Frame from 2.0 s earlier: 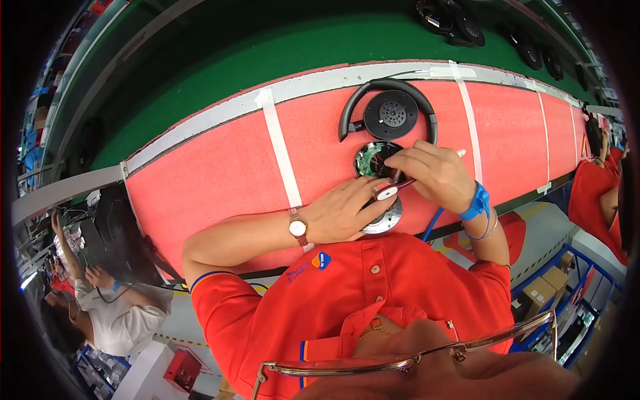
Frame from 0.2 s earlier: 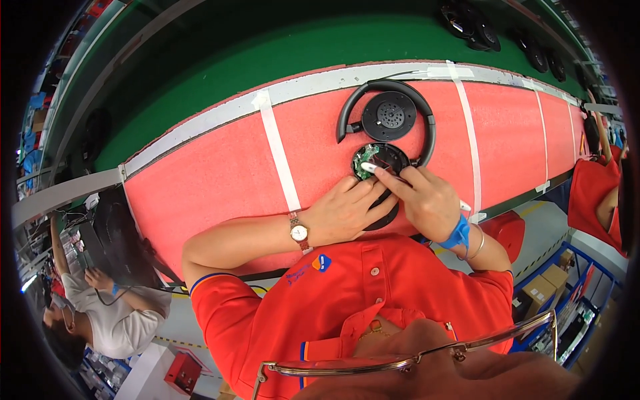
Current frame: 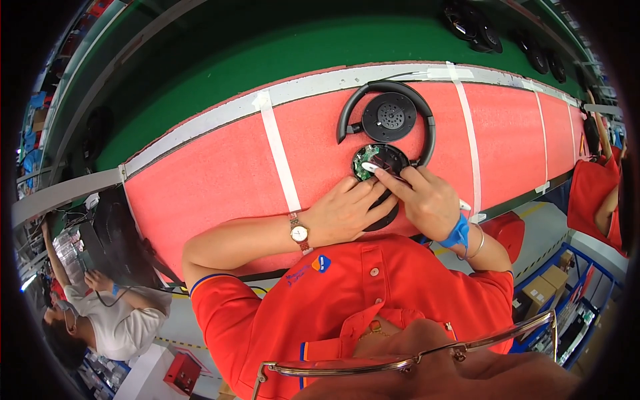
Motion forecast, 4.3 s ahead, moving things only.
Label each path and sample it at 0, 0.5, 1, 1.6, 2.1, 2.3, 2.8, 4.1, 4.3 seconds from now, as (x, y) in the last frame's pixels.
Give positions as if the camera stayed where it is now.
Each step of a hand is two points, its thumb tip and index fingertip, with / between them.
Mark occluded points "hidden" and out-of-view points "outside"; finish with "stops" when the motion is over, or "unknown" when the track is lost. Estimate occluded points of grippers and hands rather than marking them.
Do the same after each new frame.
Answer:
pink and white toothbrush: (400, 180) (412, 159) (442, 103) (411, 58) (394, 28) (393, 34) (398, 31) (325, 51) (345, 40)
black headphones with open earcup: (387, 132) (387, 133) (387, 135) (346, 53) (323, 21) (316, 20) (323, 20) (358, 15) (358, 15)
black headphones with open earcup: hidden hidden (90, 140) (90, 140) (90, 140) (90, 140) (90, 140) (219, 64) (247, 85)
left hand: (366, 223)/(395, 196) (365, 223)/(396, 196) (366, 221)/(395, 196) (282, 87)/(288, 61) (262, 67)/(270, 39) (283, 53)/(291, 22) (323, 44)/(307, 15) (266, 80)/(250, 71) (297, 96)/(280, 82)
right hand: (411, 187)/(384, 165) (421, 166)/(407, 150) (419, 105)/(416, 89) (404, 79)/(401, 68) (369, 21)/(370, 27) (370, 25)/(365, 24) (388, 49)/(383, 56) (307, 72)/(313, 75) (320, 62)/(323, 62)

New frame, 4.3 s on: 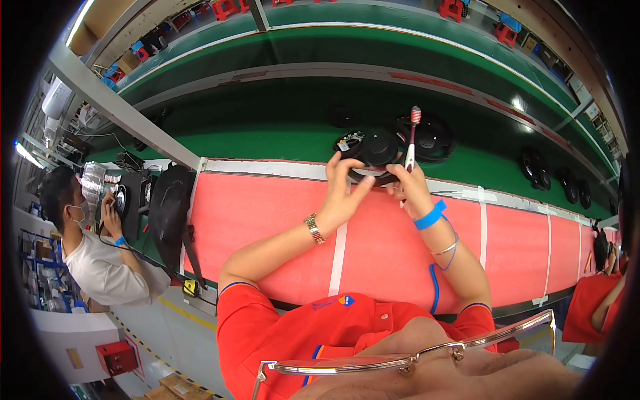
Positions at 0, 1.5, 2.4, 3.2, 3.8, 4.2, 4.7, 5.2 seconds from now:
pink and white toothbrush: (411, 152) (436, 250) (430, 260) (474, 206) (432, 168) (419, 143) (405, 157) hidden
black headphones with open earcup: (370, 153) (429, 225) (430, 226) (430, 227) (395, 162) (375, 141) (363, 139) (370, 142)
left hand: (366, 180)/(357, 166) (382, 290)/(405, 278) (384, 291)/(406, 279) (385, 291)/(408, 279) (348, 172)/(365, 166) (336, 161)/(358, 138) (367, 175)/(359, 137) (351, 167)/(352, 163)
right hand: (391, 162)/(392, 163) (445, 266)/(438, 248) (441, 277)/(432, 256) (463, 219)/(460, 222) (429, 184)/(431, 177) (399, 147)/(399, 155) (393, 158)/(388, 154) (507, 355)/(495, 349)

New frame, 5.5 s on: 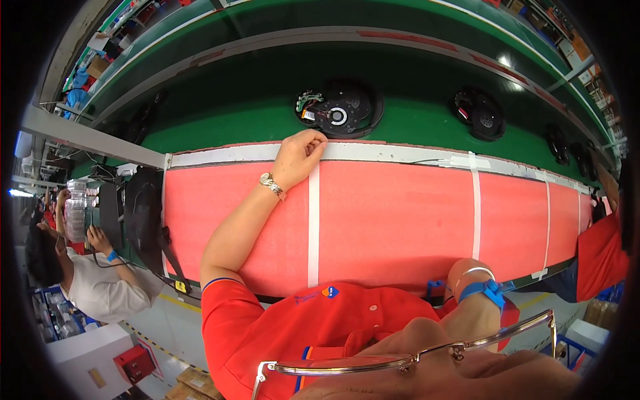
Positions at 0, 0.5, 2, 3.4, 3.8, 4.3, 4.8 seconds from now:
left hand: (322, 146)/(322, 143) (320, 149)/(321, 145) (322, 146)/(321, 145) (319, 146)/(318, 144) (321, 145)/(320, 144) (317, 140)/(315, 136) (181, 135)/(160, 134)
right hand: (443, 379)/(437, 379) (417, 392)/(412, 391) (436, 372)/(435, 355) (421, 354)/(414, 343) (415, 364)/(411, 348) (411, 363)/(413, 355) (469, 346)/(448, 339)

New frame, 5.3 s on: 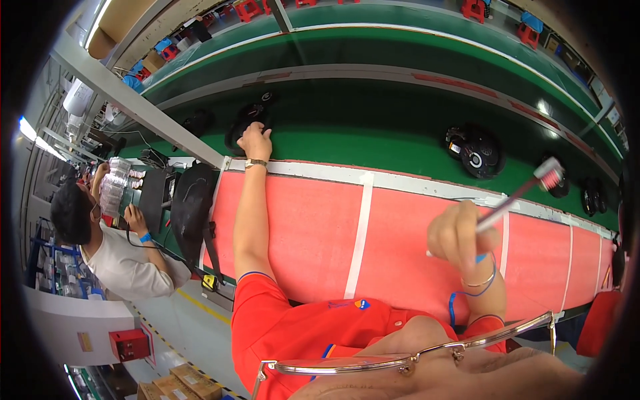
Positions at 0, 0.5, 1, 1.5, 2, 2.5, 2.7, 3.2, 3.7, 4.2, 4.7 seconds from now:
pink and white toothbrush: (495, 215) (455, 172) (451, 173) (433, 172) (417, 173) (439, 170) (446, 202) (482, 217) (450, 252) (430, 267) (433, 270)
black headphones with open earcup: (250, 122) (301, 120) (305, 125) (315, 126) (394, 158) (397, 159) (388, 205) (448, 234) (441, 229) stops
left hand: (267, 133)/(261, 127) (303, 145)/(296, 133) (271, 147)/(275, 134) (280, 150)/(288, 140) (375, 186)/(379, 171) (339, 123)/(375, 145) (346, 129)/(373, 141) (389, 274)/(416, 276) (391, 294)/(419, 287) stops
right hand: (498, 238)/(467, 270) (429, 171)/(433, 196) (423, 178)/(427, 203) (410, 179)/(412, 200) (407, 166)/(390, 176) (423, 182)/(409, 181) (434, 224)/(419, 228) (473, 228)/(475, 208) (460, 273)/(454, 252) (443, 288)/(435, 262) (447, 290)/(440, 263)

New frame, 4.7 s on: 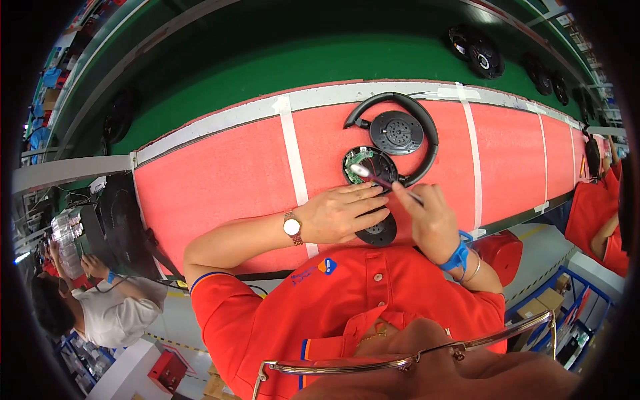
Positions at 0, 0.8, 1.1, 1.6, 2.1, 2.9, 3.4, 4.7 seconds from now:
pink and white toothbrush: (396, 189) (431, 162) (445, 122) (465, 83) (385, 37) (391, 46) (418, 37) (365, 50)
black headphones with open earcup: (392, 142) (390, 142) (392, 145) (383, 86) (310, 29) (320, 26) (388, 31) (388, 31)
black headphones with open earcup: (121, 114) (121, 114) (121, 114) (121, 114) (121, 114) (121, 114) (148, 92) (296, 56)
left hand: (361, 228)/(385, 211) (363, 226)/(386, 210) (362, 226)/(385, 211) (342, 158)/(357, 149) (269, 81)/(279, 70) (332, 68)/(320, 34) (172, 87)/(150, 96) (305, 69)/(287, 73)
right hand: (420, 208)/(402, 180) (448, 193)/(435, 169) (443, 131)/(442, 119) (434, 116)/(437, 105) (362, 58)/(373, 53) (378, 50)/(381, 34) (402, 38)/(400, 26) (341, 48)/(340, 59)

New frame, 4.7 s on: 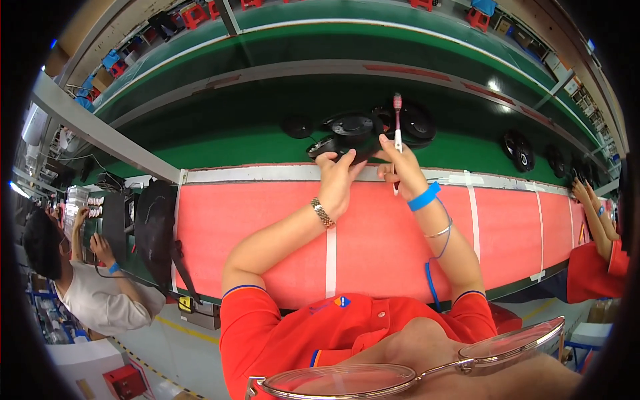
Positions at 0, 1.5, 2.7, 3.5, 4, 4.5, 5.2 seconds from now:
pink and white toothbrush: (398, 140) (429, 245) (442, 243) (430, 141) (371, 126) (363, 137) (298, 179)
black headphones with open earcup: (348, 137) (413, 216) (414, 217) (390, 139) (317, 127) (308, 130) (365, 127)
left hand: (352, 148)/(336, 149) (385, 288)/(410, 271) (382, 291)/(408, 270) (336, 166)/(354, 158) (308, 138)/(319, 121) (335, 155)/(332, 128) (314, 147)/(317, 138)
right hand: (381, 137)/(378, 145) (446, 258)/(437, 239) (451, 255)/(446, 237) (415, 168)/(418, 157) (355, 128)/(355, 133) (353, 141)/(353, 130) (308, 185)/(307, 175)

